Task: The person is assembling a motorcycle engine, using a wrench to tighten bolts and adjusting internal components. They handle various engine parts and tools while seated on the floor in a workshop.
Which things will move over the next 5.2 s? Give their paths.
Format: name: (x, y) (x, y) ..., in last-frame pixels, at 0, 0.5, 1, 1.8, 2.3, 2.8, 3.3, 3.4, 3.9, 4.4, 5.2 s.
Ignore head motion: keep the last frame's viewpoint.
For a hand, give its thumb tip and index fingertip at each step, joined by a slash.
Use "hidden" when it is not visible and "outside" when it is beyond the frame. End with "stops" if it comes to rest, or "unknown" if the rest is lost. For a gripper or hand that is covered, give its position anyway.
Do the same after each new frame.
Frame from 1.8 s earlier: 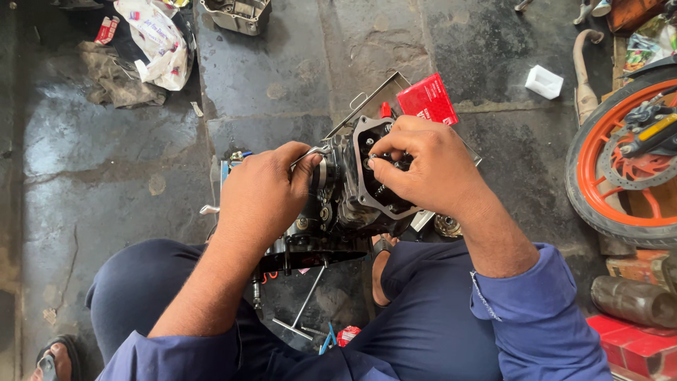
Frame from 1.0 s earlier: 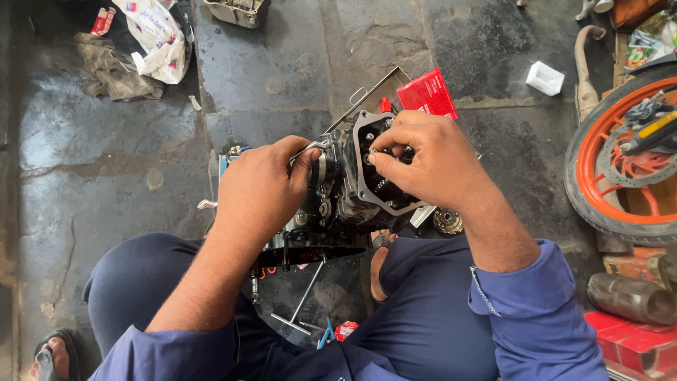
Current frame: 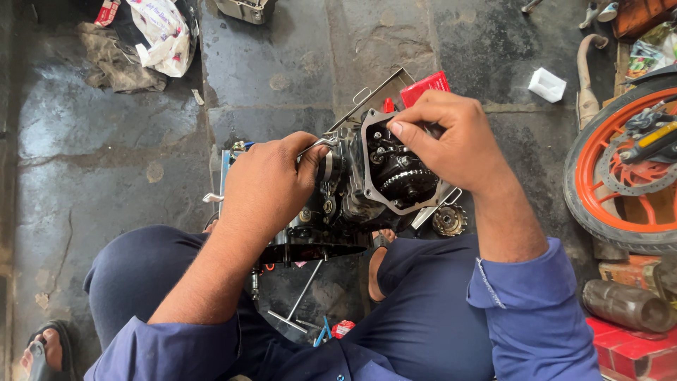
silver ring wrench: (307, 150) (306, 150) (336, 135) (271, 106) (268, 114) (264, 128) (344, 136) (343, 133) (348, 140) (361, 134) (374, 161)
motorcycle engine: (332, 201) (332, 201) (332, 201) (332, 201) (332, 201) (342, 204) (337, 205) (331, 200) (338, 200) (338, 194) (347, 212)
left hand: (321, 146)/(313, 149) (321, 147)/(313, 149) (332, 149)/(334, 129) (345, 149)/(380, 138) (343, 147)/(374, 141) (354, 144)/(359, 137) (356, 140)/(328, 142) (334, 134)/(315, 141) (331, 142)/(325, 148) (341, 135)/(339, 136) (353, 160)/(349, 159)
right hand: (393, 131)/(394, 124) (377, 134)/(381, 131) (384, 128)/(385, 123) (423, 117)/(416, 114) (394, 122)/(390, 123) (404, 104)/(394, 110) (407, 106)/(390, 111) (414, 103)/(397, 108) (412, 103)/(398, 108) (420, 107)/(408, 112) (435, 142)/(426, 147)

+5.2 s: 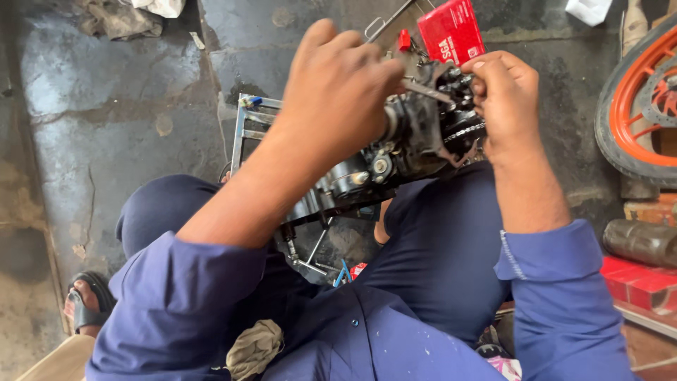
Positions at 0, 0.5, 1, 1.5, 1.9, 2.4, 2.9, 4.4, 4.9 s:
silver ring wrench: (415, 87) (383, 99) (387, 102) (386, 129) (389, 137) (388, 171) (399, 156) (434, 145) (434, 145)
motorcycle engine: (370, 157) (367, 159) (375, 155) (371, 173) (376, 170) (381, 171) (381, 183) (409, 192) (409, 192)
left hand: (389, 86)/(385, 86) (365, 99)/(354, 103) (363, 106)/(357, 110) (360, 137)/(361, 131) (365, 145)/(362, 133) (373, 175)/(358, 179) (372, 163)/(363, 153) (414, 142)/(396, 141) (424, 144)/(408, 139)
right hand: (480, 65)/(468, 72) (457, 72)/(446, 76) (456, 70)/(446, 77) (447, 94)/(436, 97) (458, 117)/(446, 117) (463, 120)/(456, 127) (469, 121)/(465, 125) unknown

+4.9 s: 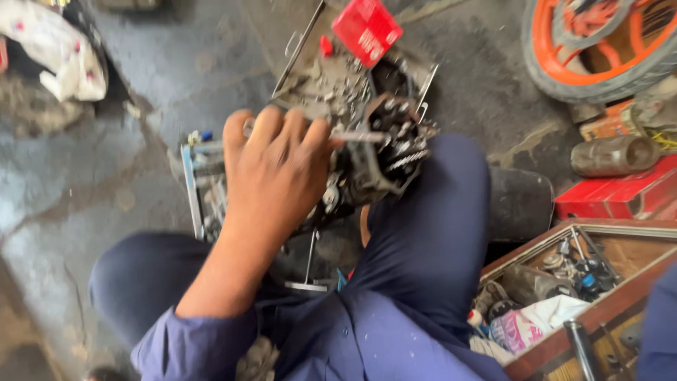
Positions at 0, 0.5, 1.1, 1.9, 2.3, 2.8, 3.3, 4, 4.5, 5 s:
silver ring wrench: (343, 135) (329, 144) (290, 152) (280, 174) (292, 197) (316, 221) (337, 218) (337, 218) (337, 219) (332, 223)
motorcycle engine: (336, 180) (336, 180) (336, 180) (299, 188) (289, 180) (280, 186) (284, 177) stops
small metal tappet adjusting tool: hidden hidden hidden hidden hidden hidden (368, 136) (341, 151) stops
left hand: (334, 137)/(316, 138) (314, 145)/(298, 140) (286, 160)/(261, 158) (276, 179)/(255, 189) (277, 202)/(260, 225) (295, 288)/(291, 233) (339, 271)/(315, 227) (340, 283)/(319, 223) (341, 283)/(319, 223) (335, 279)/(313, 227)

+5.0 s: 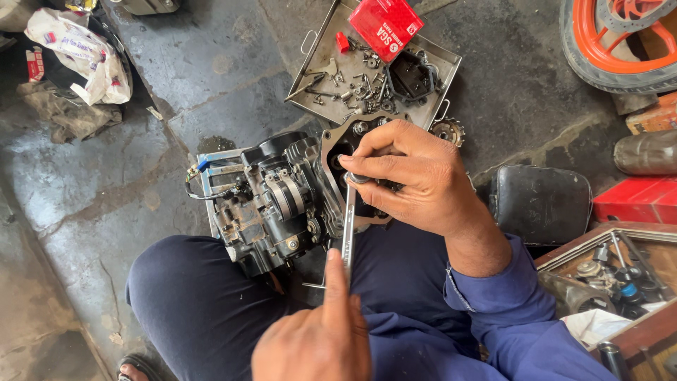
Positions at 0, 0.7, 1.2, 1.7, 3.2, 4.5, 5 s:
silver ring wrench: (347, 243) (277, 227) (274, 222) (300, 195) hidden (201, 236) (204, 260)
motorcycle engine: (296, 201) (296, 201) (290, 200) (299, 188) (328, 195) (341, 176) (328, 193)
small metal tappet adjusting tool: (358, 176) (416, 137) (384, 97) (390, 100) hidden hidden hidden
left hand: (350, 302)/(327, 249) (258, 251)/(249, 233) (244, 248)/(238, 232) (272, 209)/(274, 194) (345, 138)/(322, 140) (203, 224)/(224, 231) (204, 252)/(228, 242)
right hand: (353, 180)/(347, 158) (422, 141)/(425, 111) (399, 88)/(377, 97) (402, 81)/(383, 90) (394, 65)/(377, 74) (394, 68)/(390, 70) (414, 71)/(402, 78)

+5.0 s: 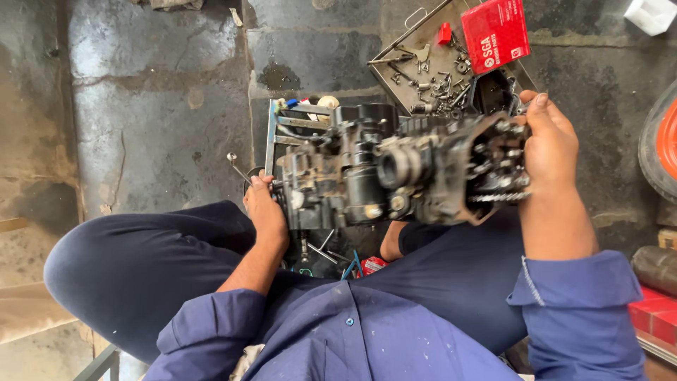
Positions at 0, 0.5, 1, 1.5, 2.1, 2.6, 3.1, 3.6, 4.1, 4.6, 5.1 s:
silver ring wrench: (244, 177) (240, 160) (259, 144) (231, 131) (249, 123) (415, 183) (417, 187) (413, 186) (419, 191) (414, 154) (361, 191)
motorcycle engine: (386, 169) (385, 159) (388, 175) (377, 173) (409, 177) (399, 155) (410, 153) (408, 152) (409, 152) (410, 161) (402, 163)
small metal tappet adjusting tool: hidden (535, 116) (547, 151) (517, 154) (543, 157) (533, 156) stops
left hand: (249, 170)/(272, 172) (246, 152)/(271, 152) (268, 137)/(280, 145) (256, 111)/(265, 119) (265, 152)/(266, 165) (424, 197)/(427, 168) (417, 193)/(420, 176) (414, 193)/(421, 176) (413, 196)/(421, 175) (409, 192)/(421, 139) (338, 209)/(383, 172)
right hand: (541, 91)/(521, 93) (557, 104)/(533, 103) (571, 141)/(550, 136) (545, 151)/(521, 142) (561, 156)/(548, 137) (555, 155)/(535, 138) (553, 156)/(533, 139) (555, 155)/(533, 138) (554, 152)/(532, 137) (557, 151)/(534, 136) (560, 150)/(538, 135)

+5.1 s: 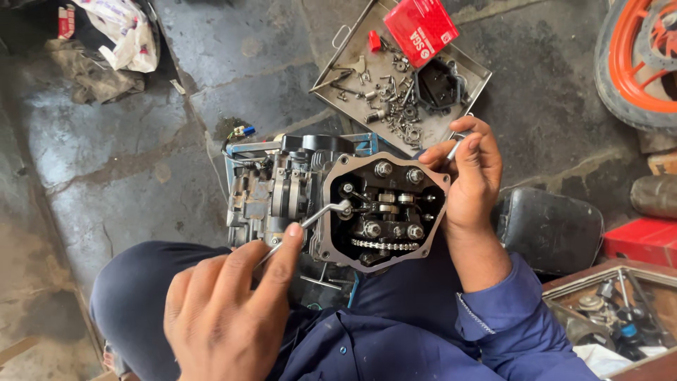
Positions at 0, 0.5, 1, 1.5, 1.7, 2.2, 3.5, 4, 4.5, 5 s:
silver ring wrench: (277, 248) (262, 204) (260, 218) (270, 197) (272, 191) (309, 202) (331, 228) stops
small metal tappet adjusting tool: (456, 146) (495, 127) (468, 134) (468, 135) (468, 137) (400, 264) (385, 193) (352, 192) stops
left hand: (263, 271)/(290, 224) (268, 220)/(264, 202) (255, 221)/(294, 197) (274, 196)/(311, 187) (274, 192)/(317, 181) (293, 213)/(296, 184) (323, 254)/(312, 221) (316, 260)/(308, 221) (308, 271)/(309, 222) (314, 267)/(308, 222)
right hand: (477, 136)/(456, 126) (493, 127)/(484, 113) (467, 130)/(459, 120) (467, 134)/(459, 123) (469, 137)/(461, 126) (369, 273)/(382, 275) (379, 207)/(381, 191) (363, 202)/(343, 197) (370, 210)/(347, 203) (362, 216)/(349, 200)

